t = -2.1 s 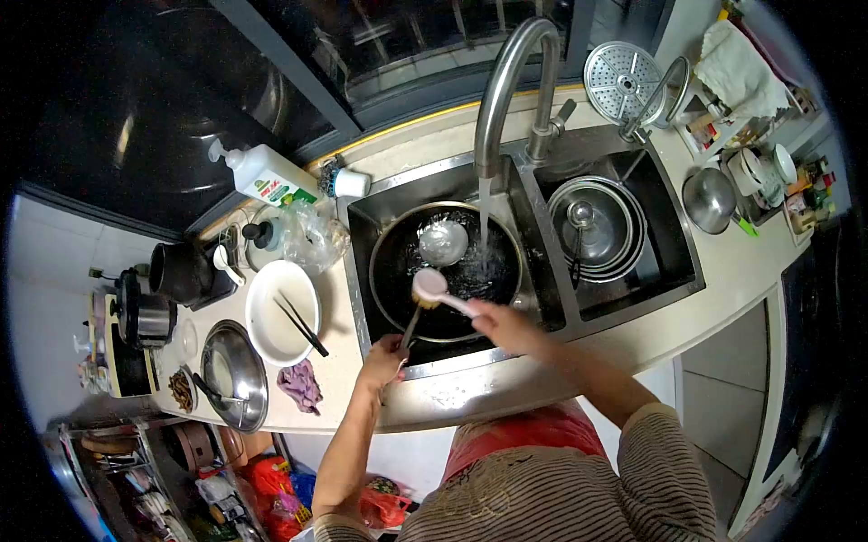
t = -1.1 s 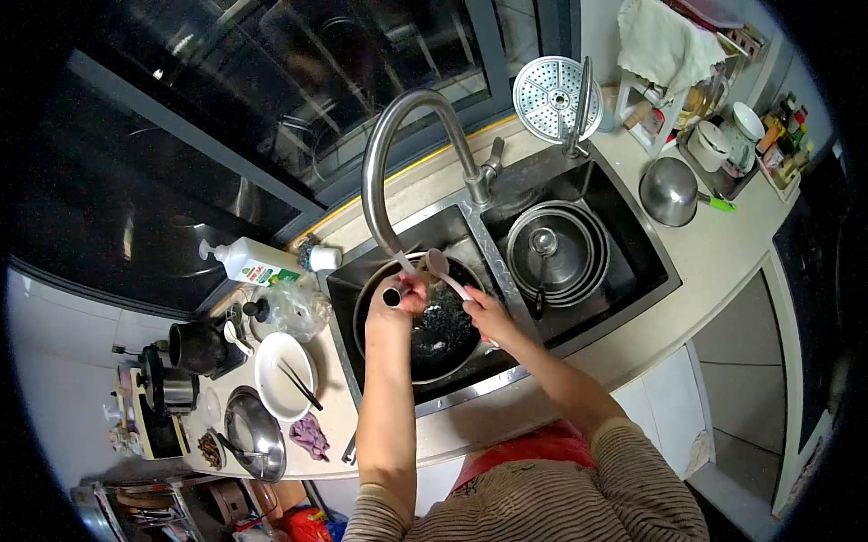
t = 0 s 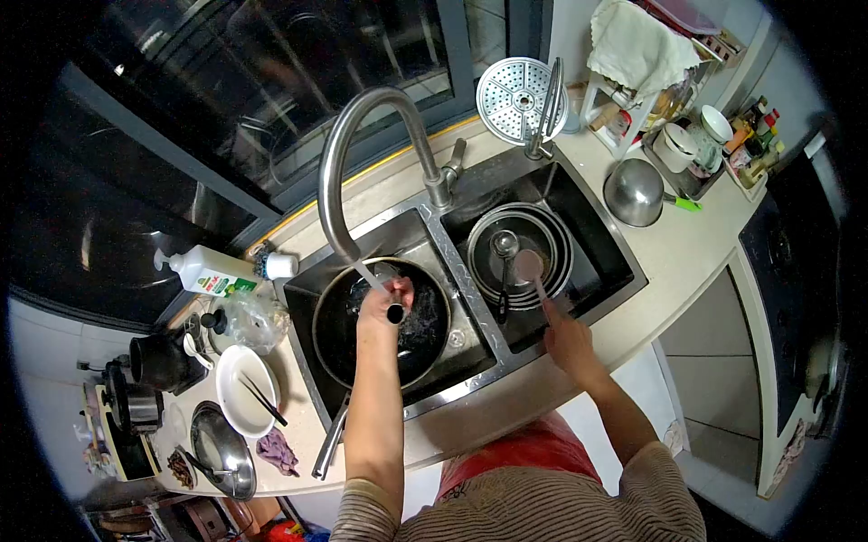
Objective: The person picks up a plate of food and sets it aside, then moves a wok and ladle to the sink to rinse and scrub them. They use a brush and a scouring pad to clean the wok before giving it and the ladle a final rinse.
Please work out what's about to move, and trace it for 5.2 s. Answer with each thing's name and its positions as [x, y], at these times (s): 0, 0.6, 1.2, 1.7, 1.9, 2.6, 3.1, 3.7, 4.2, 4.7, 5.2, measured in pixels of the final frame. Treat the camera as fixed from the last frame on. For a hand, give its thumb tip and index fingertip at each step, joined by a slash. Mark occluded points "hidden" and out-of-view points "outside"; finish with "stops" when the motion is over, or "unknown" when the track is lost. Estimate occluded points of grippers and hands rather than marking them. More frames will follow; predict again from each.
long steel ladle: [395, 301] [404, 362] [390, 351] [383, 366] [375, 355] [367, 391] [370, 382] [371, 370] [370, 388] stops
pink dish brush: [537, 282] [504, 295] stops
left hand: [392, 281]/[389, 282] [391, 325]/[404, 336] [384, 362]/[399, 375] [373, 402]/[373, 400] [363, 404]/[362, 401] [357, 435]/[348, 430] [350, 437]/[342, 434] [362, 421]/[357, 420] [353, 429]/[345, 423] [356, 436]/[348, 431] [349, 430]/[374, 431]
right hand: [550, 332]/[546, 302] [389, 319]/[390, 330] [382, 312]/[384, 325] [381, 330]/[385, 334] [385, 332]/[384, 335] [372, 319]/[369, 303] [389, 284]/[385, 291] [408, 283]/[401, 289] [381, 305]/[373, 300] [374, 305]/[380, 310] [384, 310]/[387, 306]

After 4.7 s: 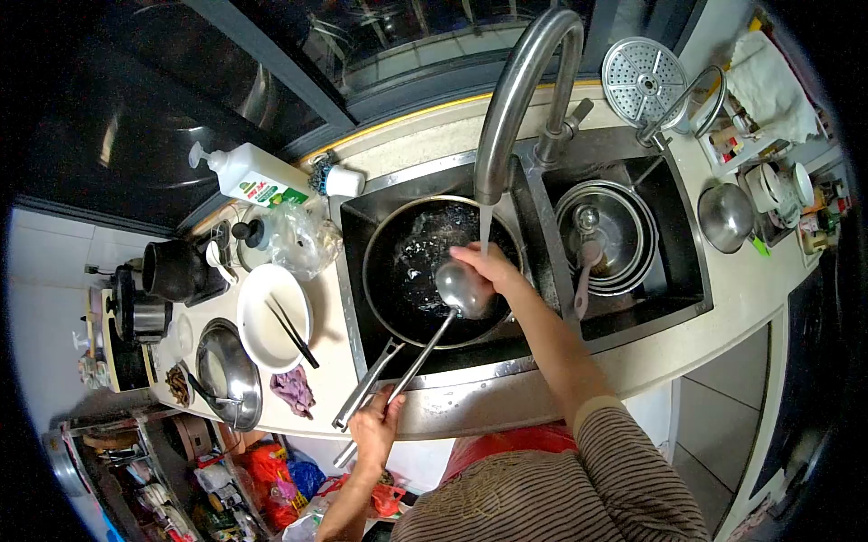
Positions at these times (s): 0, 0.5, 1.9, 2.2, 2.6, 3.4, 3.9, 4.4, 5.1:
long steel ladle: [429, 348] [423, 350] [421, 367] [429, 367] [437, 375] [443, 381] [423, 377] [440, 353] [493, 262]
left hand: [402, 397]/[392, 389] [396, 389]/[422, 395] [393, 395]/[417, 394] [407, 396]/[429, 394] [406, 405]/[428, 402] [414, 411]/[433, 407] [413, 405]/[422, 396] [425, 369]/[420, 353] [360, 403]/[389, 400]
right hand: [452, 251]/[455, 257] [460, 258]/[461, 253] [471, 270]/[476, 270] [444, 298]/[449, 289] [457, 300]/[457, 297] [480, 292]/[471, 289] [468, 260]/[468, 256] [431, 324]/[432, 326] [487, 250]/[476, 250]

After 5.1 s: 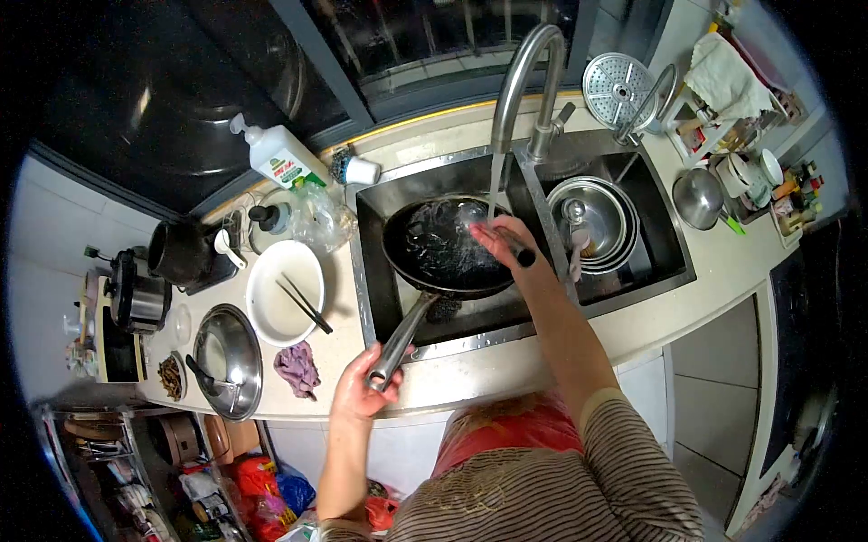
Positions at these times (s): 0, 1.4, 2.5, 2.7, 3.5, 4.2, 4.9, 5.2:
black wok with metal handle: [449, 247] [435, 260] [460, 263] [456, 264] [462, 260] [429, 258] [425, 257] [408, 252]
long steel ladle: [496, 234] [518, 275] [500, 284] [526, 272] [616, 251] [620, 245] [638, 261] [638, 261]
steel wool scouring pad: [443, 310] [443, 310] [443, 310] [443, 310] [443, 310] [443, 310] [443, 310] [471, 294]
left hand: [381, 345]/[408, 347] [436, 347]/[455, 335] [445, 363]/[444, 360] [436, 371]/[430, 361] [427, 362]/[415, 332] [404, 386]/[410, 363] [381, 385]/[396, 357] [373, 379]/[388, 353]
right hand: [491, 223]/[481, 224] [530, 259]/[526, 238] [507, 297]/[500, 265] [549, 287]/[530, 253] [647, 282]/[640, 257] [633, 267]/[630, 248] [462, 240]/[450, 232] [476, 293]/[465, 288]

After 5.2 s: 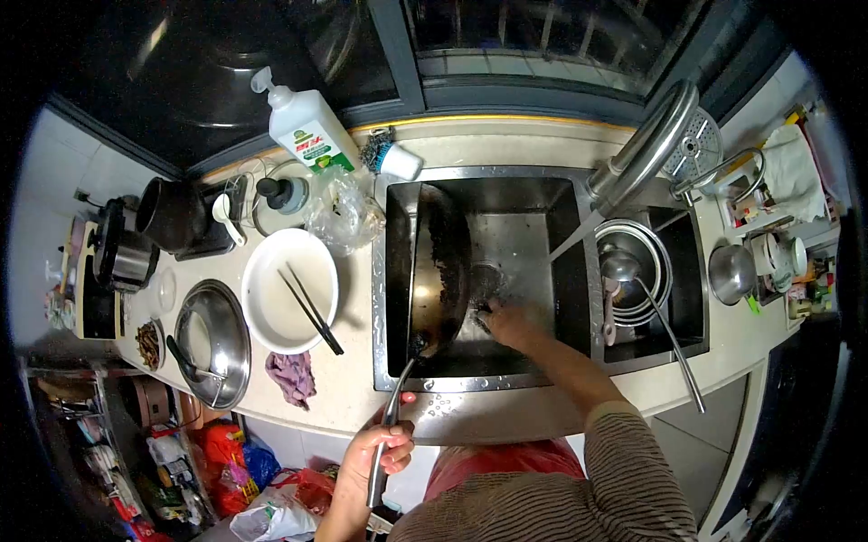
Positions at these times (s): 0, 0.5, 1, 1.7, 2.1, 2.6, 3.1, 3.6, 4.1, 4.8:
black wok with metal handle: [439, 271] [490, 273] [537, 290] [502, 293] [493, 286] [493, 284] [501, 276] [485, 269] [473, 263] [450, 277]
steel wool scouring pad: [484, 312] [542, 286] [535, 216] [464, 207] [466, 201] [482, 200] [499, 199] [531, 237] [536, 220] hidden
left hand: [396, 432]/[413, 400] [453, 415]/[475, 389] [529, 408]/[546, 391] [502, 428]/[491, 440] [488, 444]/[492, 425] [483, 438]/[482, 437] [475, 436]/[471, 426] [416, 396]/[399, 387] [426, 395]/[406, 393] [410, 406]/[394, 402]
right hand: [499, 322]/[487, 314] [554, 307]/[560, 291] [524, 244]/[531, 221] [457, 231]/[464, 212] [452, 230]/[462, 214] [463, 206]/[470, 199] [485, 232]/[488, 206] [519, 262]/[531, 237] [540, 239]/[545, 220] [616, 193]/[614, 196]

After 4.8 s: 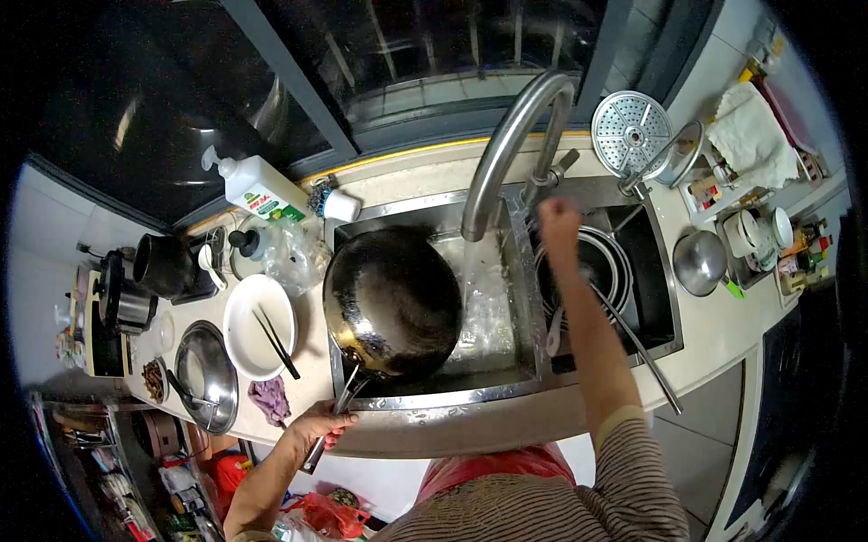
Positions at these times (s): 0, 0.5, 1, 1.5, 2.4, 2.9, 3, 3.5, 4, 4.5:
black wok with metal handle: [392, 305] [385, 309] [385, 307] [385, 307] [385, 307] [385, 307] [385, 307] [385, 306] [396, 296] [416, 297]
steel wool scouring pad: hidden hidden [465, 291] [270, 210] [224, 186] [229, 182] [235, 187] [336, 319] [356, 283] [387, 322]
left hand: [357, 421]/[347, 419] [341, 409]/[328, 400] [268, 383]/[280, 384] [207, 314]/[213, 310] [187, 188]/[189, 160] [199, 188]/[198, 158] [196, 195]/[195, 162] [312, 424]/[301, 412] [325, 413]/[336, 404] [377, 415]/[384, 376]
right hand: [541, 204]/[542, 206] [541, 202]/[546, 190] [464, 274]/[464, 277] [276, 187]/[266, 196] [226, 169]/[220, 168] [234, 165]/[226, 167] [245, 169]/[236, 173] [343, 323]/[336, 310] [369, 315]/[362, 304] [395, 348]/[382, 331]

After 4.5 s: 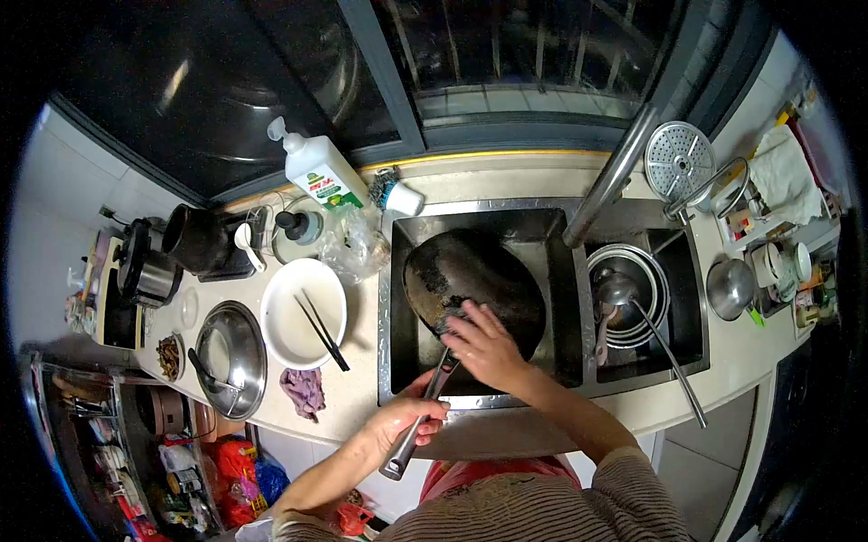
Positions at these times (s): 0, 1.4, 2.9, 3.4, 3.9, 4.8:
black wok with metal handle: [473, 298] [495, 314] [484, 308] [473, 310] [464, 293] [461, 317]
steel wool scouring pad: [457, 318] hidden hidden hidden [478, 256] [517, 287]
left hand: [444, 412]/[448, 374] [460, 434]/[454, 401] [387, 415]/[390, 397] [395, 416]/[393, 400] [417, 422]/[412, 407] [418, 427]/[406, 415]
right hand: [461, 345]/[453, 328] [497, 263]/[506, 238] [474, 299]/[477, 280] [496, 259]/[500, 242] [466, 289]/[468, 265] [509, 292]/[510, 285]

